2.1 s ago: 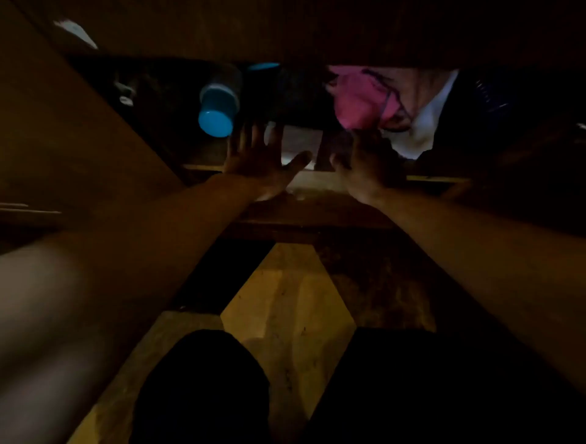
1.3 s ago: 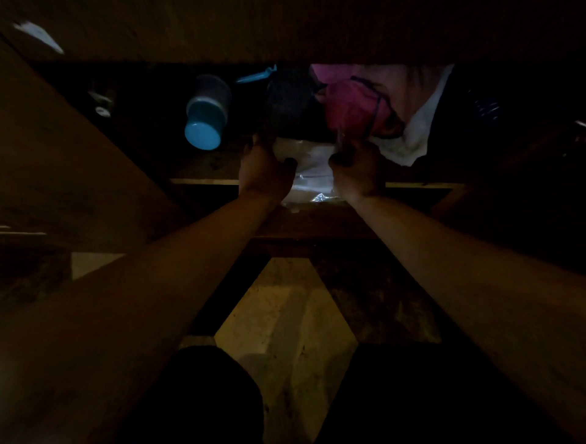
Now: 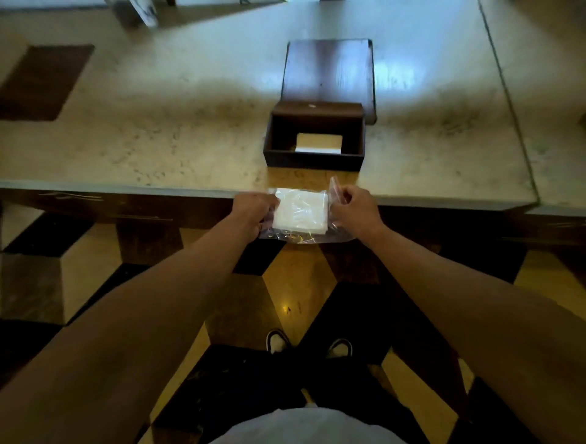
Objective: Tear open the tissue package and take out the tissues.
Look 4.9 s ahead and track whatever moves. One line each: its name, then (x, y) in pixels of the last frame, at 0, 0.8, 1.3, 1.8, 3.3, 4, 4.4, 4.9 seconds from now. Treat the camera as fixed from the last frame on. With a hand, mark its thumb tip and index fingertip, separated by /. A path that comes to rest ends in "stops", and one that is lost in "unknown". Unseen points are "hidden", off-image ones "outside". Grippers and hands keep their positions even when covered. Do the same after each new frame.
clear plastic zip bag: (305, 214) (259, 150) (249, 133) (249, 136) (238, 125) stops
stack of white tissues: (300, 211) (253, 149) (247, 134) (248, 140) (238, 128) stops
left hand: (278, 207)/(273, 204) (233, 154)/(232, 149) (242, 147)/(239, 149) (234, 136)/(236, 137) (232, 94)/(235, 106) (232, 109)/(235, 117) (235, 109)/(239, 122) (234, 106)/(234, 112)
right hand: (331, 202)/(332, 195) (275, 128)/(274, 123) (242, 108)/(239, 100) (236, 104)/(234, 100) (237, 107)/(236, 110) (235, 111)/(236, 109) (238, 107)/(241, 113) (239, 109)/(244, 116)

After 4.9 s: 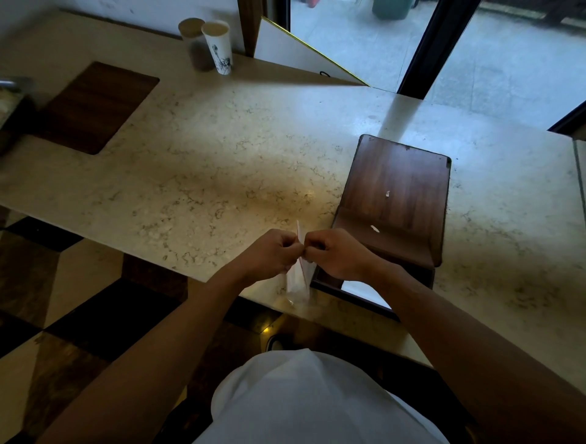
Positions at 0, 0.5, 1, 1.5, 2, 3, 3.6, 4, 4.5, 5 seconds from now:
clear plastic zip bag: (299, 273) (302, 261) (305, 258) (309, 263) (304, 264) (300, 250) (326, 256) (305, 242) (263, 239) (267, 252)
stack of white tissues: (299, 279) (302, 260) (303, 259) (310, 269) (304, 271) (300, 249) (324, 256) (350, 247) (347, 221) (338, 233)
left hand: (299, 246)/(297, 260) (280, 252)/(265, 259) (283, 246)/(272, 257) (296, 241)/(295, 257) (303, 246)/(300, 260) (279, 245)/(273, 256) (309, 245)/(308, 243) (282, 239)/(283, 239) (236, 257)/(242, 255) (263, 272)/(258, 280)
right hand: (302, 249)/(307, 260) (323, 242)/(337, 250) (325, 240)/(338, 247) (315, 237)/(307, 235) (300, 251)/(315, 254) (312, 245)/(314, 240) (342, 254)/(339, 241) (367, 245)/(367, 233) (362, 224)/(363, 217) (353, 235)/(353, 229)

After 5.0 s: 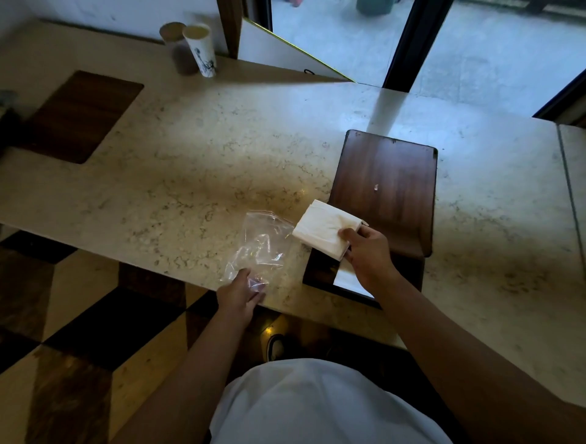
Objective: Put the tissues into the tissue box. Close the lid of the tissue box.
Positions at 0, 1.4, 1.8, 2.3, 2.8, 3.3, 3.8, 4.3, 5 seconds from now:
clear plastic zip bag: (257, 252) (285, 241) stops
stack of white tissues: (327, 229) (368, 253) (366, 272) (364, 275) (366, 275) (366, 274) (366, 274) (366, 274) hidden
dark brown tissue box with hinged lid: (364, 275) (364, 275) (364, 275) (364, 275) (364, 275) (364, 275) (364, 269) (373, 264) (367, 271)
left hand: (254, 271)/(251, 280) (352, 238)/(349, 234) (348, 259)/(342, 256) (348, 261)/(342, 263) (348, 255)/(341, 257) (333, 215)/(336, 219) (327, 210)/(325, 211) (318, 209)/(319, 217) (308, 253)/(311, 246)
right hand: (341, 230)/(342, 223) (387, 258)/(384, 252) (388, 271)/(389, 271) (387, 273)/(390, 276) (397, 272)/(401, 285) (428, 239)/(422, 244) (426, 241)/(421, 241) (440, 250)/(438, 252) (427, 283)/(426, 294)

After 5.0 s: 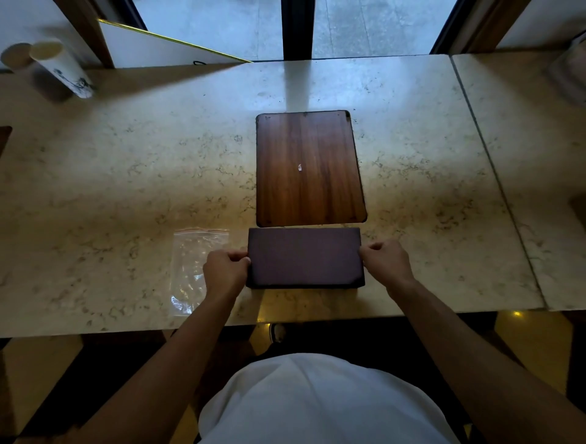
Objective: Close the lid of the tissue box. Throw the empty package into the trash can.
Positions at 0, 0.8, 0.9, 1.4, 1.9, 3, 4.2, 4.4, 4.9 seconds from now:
clear plastic zip bag: (194, 271) (194, 271) (194, 271) (194, 271) (194, 271) (194, 271) (180, 276) (180, 273) (203, 231)
stack of white tissues: hidden hidden hidden (310, 247) (308, 256) (307, 261) stops
left hand: (245, 260)/(246, 251) (246, 210)/(259, 246) (241, 206)/(258, 234) (255, 245)/(249, 238) (252, 256)/(249, 247) (214, 261)/(212, 248) (182, 273)/(182, 275) (179, 276)/(180, 278) (204, 231)/(208, 226)
right hand: (363, 251)/(364, 263) (361, 210)/(353, 244) (366, 205)/(353, 235) (364, 234)/(364, 224) (360, 246)/(361, 236) (294, 231)/(297, 204) (213, 268)/(219, 270) (214, 264)/(217, 266) (253, 222)/(249, 219)

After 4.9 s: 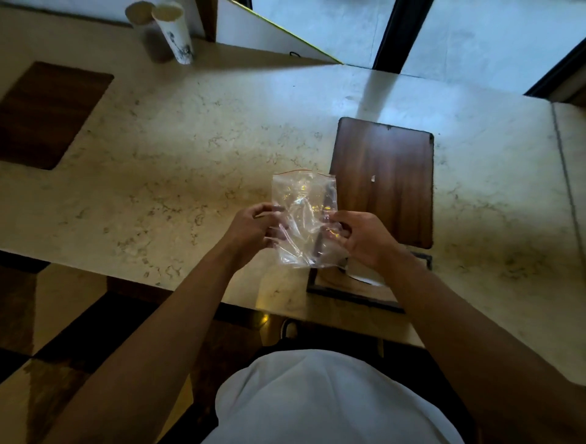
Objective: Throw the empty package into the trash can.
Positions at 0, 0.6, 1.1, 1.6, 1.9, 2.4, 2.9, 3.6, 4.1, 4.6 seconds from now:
clear plastic zip bag: (304, 220) (390, 218) (401, 234) (397, 231) (405, 239) (479, 275) outside outside (461, 432) (458, 433)
left hand: (284, 218)/(287, 214) (340, 215)/(354, 212) (340, 210)/(364, 214) (369, 232)/(366, 226) (374, 233)/(375, 233) (435, 258)/(434, 264) outside (507, 434)/(506, 438) (449, 412)/(443, 404) (452, 409)/(446, 400)
right hand: (332, 221)/(327, 217) (408, 228)/(405, 223) (429, 221)/(411, 223) (406, 238)/(419, 211) (417, 247)/(414, 239) (482, 293)/(482, 287) outside outside outside/(445, 441) outside

